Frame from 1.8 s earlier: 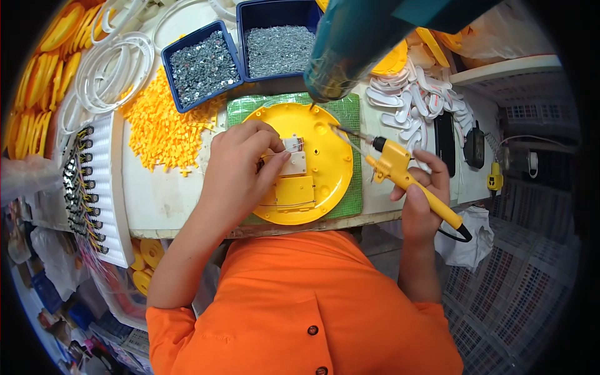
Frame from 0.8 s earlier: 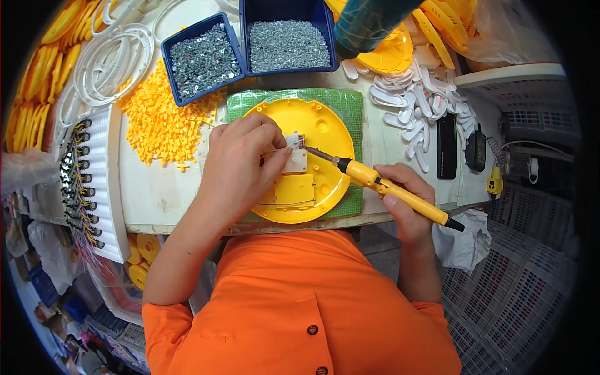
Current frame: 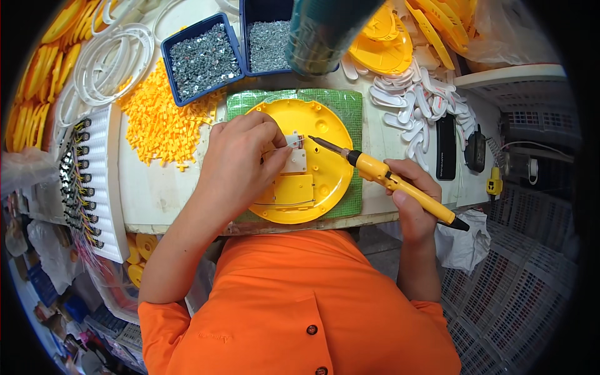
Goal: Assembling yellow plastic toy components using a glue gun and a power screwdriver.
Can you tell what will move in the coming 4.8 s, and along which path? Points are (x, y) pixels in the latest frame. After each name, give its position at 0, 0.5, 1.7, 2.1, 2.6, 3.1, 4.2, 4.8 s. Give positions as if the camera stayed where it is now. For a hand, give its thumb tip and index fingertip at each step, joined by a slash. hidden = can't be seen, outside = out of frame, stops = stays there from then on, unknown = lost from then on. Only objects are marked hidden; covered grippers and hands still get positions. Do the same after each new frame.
yellow soldering iron: (390, 180) (385, 180) (378, 180) (435, 180) (505, 204) (508, 189) stops
round yellow toy base with battery box: (296, 161) (296, 162) (296, 162) (302, 162) (286, 160) (284, 163) (296, 152) (296, 152)
left hand: (281, 150)/(271, 148) (286, 151)/(276, 148) (287, 144)/(282, 139) (286, 142)/(280, 139) (271, 140)/(265, 140) (266, 139)/(263, 133) (194, 126)/(200, 118) (180, 130)/(182, 122)
right hand: (395, 197)/(384, 164) (390, 197)/(380, 163) (382, 198)/(374, 165) (440, 198)/(433, 161) (508, 210)/(508, 200) (477, 187)/(474, 178) (226, 196)/(221, 189) (221, 189)/(222, 175)

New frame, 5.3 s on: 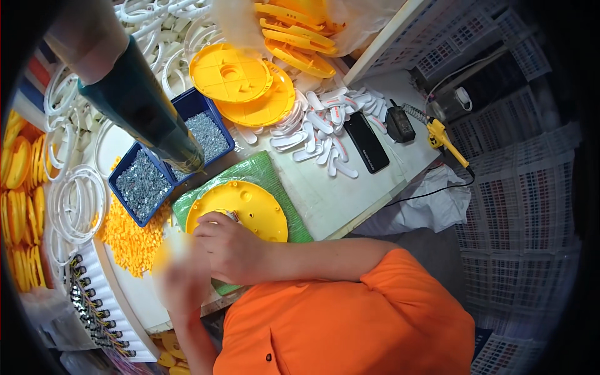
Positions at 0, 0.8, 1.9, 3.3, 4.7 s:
left hand: (182, 268)/(183, 263) (197, 268)/(194, 263) (191, 256)/(191, 253) (192, 256)/(194, 244) (198, 253)/(199, 242)
right hand: (199, 274)/(197, 263) (207, 273)/(191, 257) (206, 264)/(201, 253) (257, 142)/(259, 143) (243, 106)/(244, 90)

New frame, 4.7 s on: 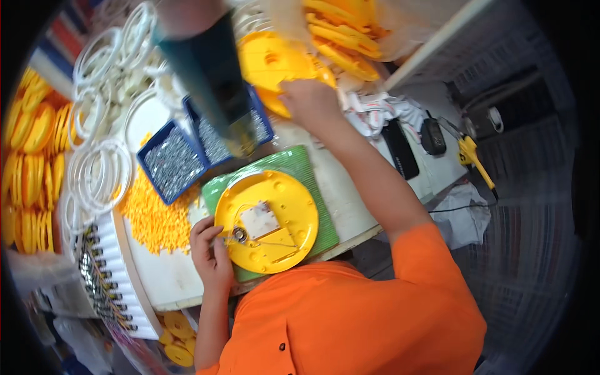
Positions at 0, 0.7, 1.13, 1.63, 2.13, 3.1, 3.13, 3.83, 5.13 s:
round yellow toy base with battery box: (266, 221) (248, 184) stops
round yellow cover with center hole: (277, 64) (359, 202) (281, 230) (272, 226) (281, 231) (293, 239) (295, 240) (249, 255) (238, 229)
round yellow cover with center hole: (279, 101) (279, 101) (291, 87) (335, 114) (374, 130) (374, 135) stops
white plastic ring: hidden hidden hidden hidden hidden (307, 222) (301, 237) (265, 252) (228, 231)
left hand: (219, 239)/(222, 228) (261, 261)/(233, 211) (219, 250)/(218, 218) (209, 248)/(207, 217) (218, 252)/(217, 219) (210, 235)/(229, 211) (222, 238)/(231, 212) (170, 261)/(201, 232) (161, 245)/(171, 227)
right hand: (281, 98)/(284, 83) (382, 170)/(380, 165) (317, 129)/(321, 115) (365, 158)/(365, 151) (354, 159)/(358, 150) (365, 228)/(363, 227) (359, 237)/(356, 236) (293, 197)/(280, 179) (283, 248)/(270, 221)

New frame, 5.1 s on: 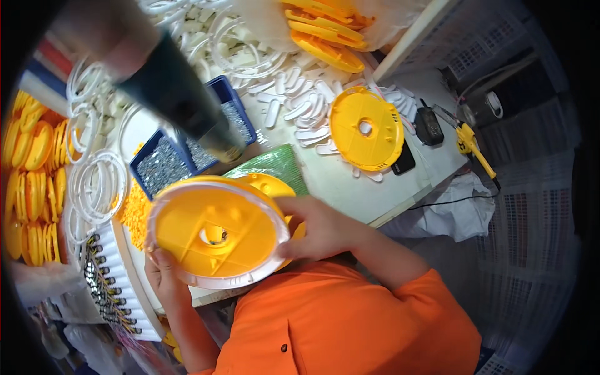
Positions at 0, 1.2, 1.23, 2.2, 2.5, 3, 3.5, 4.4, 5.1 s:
round yellow toy base with battery box: (272, 191) (258, 239) (258, 239) (246, 236) (243, 235) (254, 226) (254, 226) (254, 226) (239, 246)
round yellow cover with center hole: (217, 233) (268, 218) (268, 217) (261, 221) (263, 226) (330, 203) (347, 200) (311, 208) (262, 224)
white plastic ring: (218, 233) hidden hidden hidden hidden (315, 218) (335, 210) hidden hidden
small white label strip: hidden hidden hidden hidden (230, 180) (220, 192) (261, 170) hidden hidden
left hand: (156, 248)/(166, 231) (225, 238)/(218, 218) (225, 238)/(218, 218) (220, 240)/(221, 218) (216, 241)/(212, 219) (209, 203)/(208, 197) (243, 180)/(242, 172) (222, 192)/(215, 180) (223, 241)/(223, 224)
right hand: (270, 250)/(259, 222) (282, 229)/(267, 207) (282, 229)/(267, 208) (280, 226)/(261, 213) (283, 239)/(263, 219) (326, 221)/(315, 186) (361, 210)/(339, 174) (326, 219)/(320, 186) (278, 234)/(258, 214)

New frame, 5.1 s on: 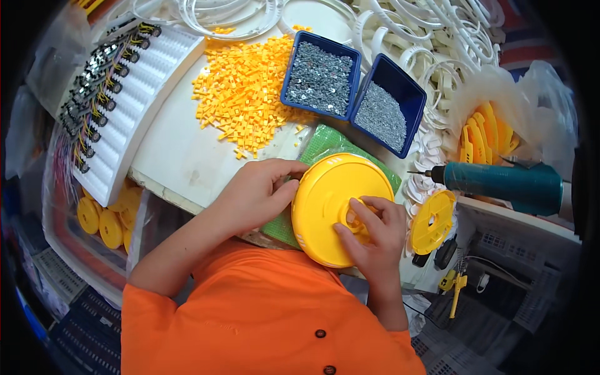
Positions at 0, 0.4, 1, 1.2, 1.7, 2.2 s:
round yellow toy base with battery box: (298, 202) (320, 197) (358, 186) (371, 183) (341, 201) (350, 199)
round yellow cover with center hole: (344, 211) (344, 208) (358, 225) (366, 225) hidden hidden
small white label strip: hidden hidden (387, 184) (400, 192) hidden hidden
left hand: (291, 185)/(301, 170) (293, 186)/(305, 171) (336, 223)/(332, 186) (322, 217)/(351, 156) (286, 222)/(314, 219) (301, 222)/(327, 212)
right hand: (343, 228)/(354, 203) (343, 224)/(354, 200) (383, 233)/(411, 206) (415, 234)/(406, 197) (346, 250)/(359, 236) (388, 129)/(393, 122)

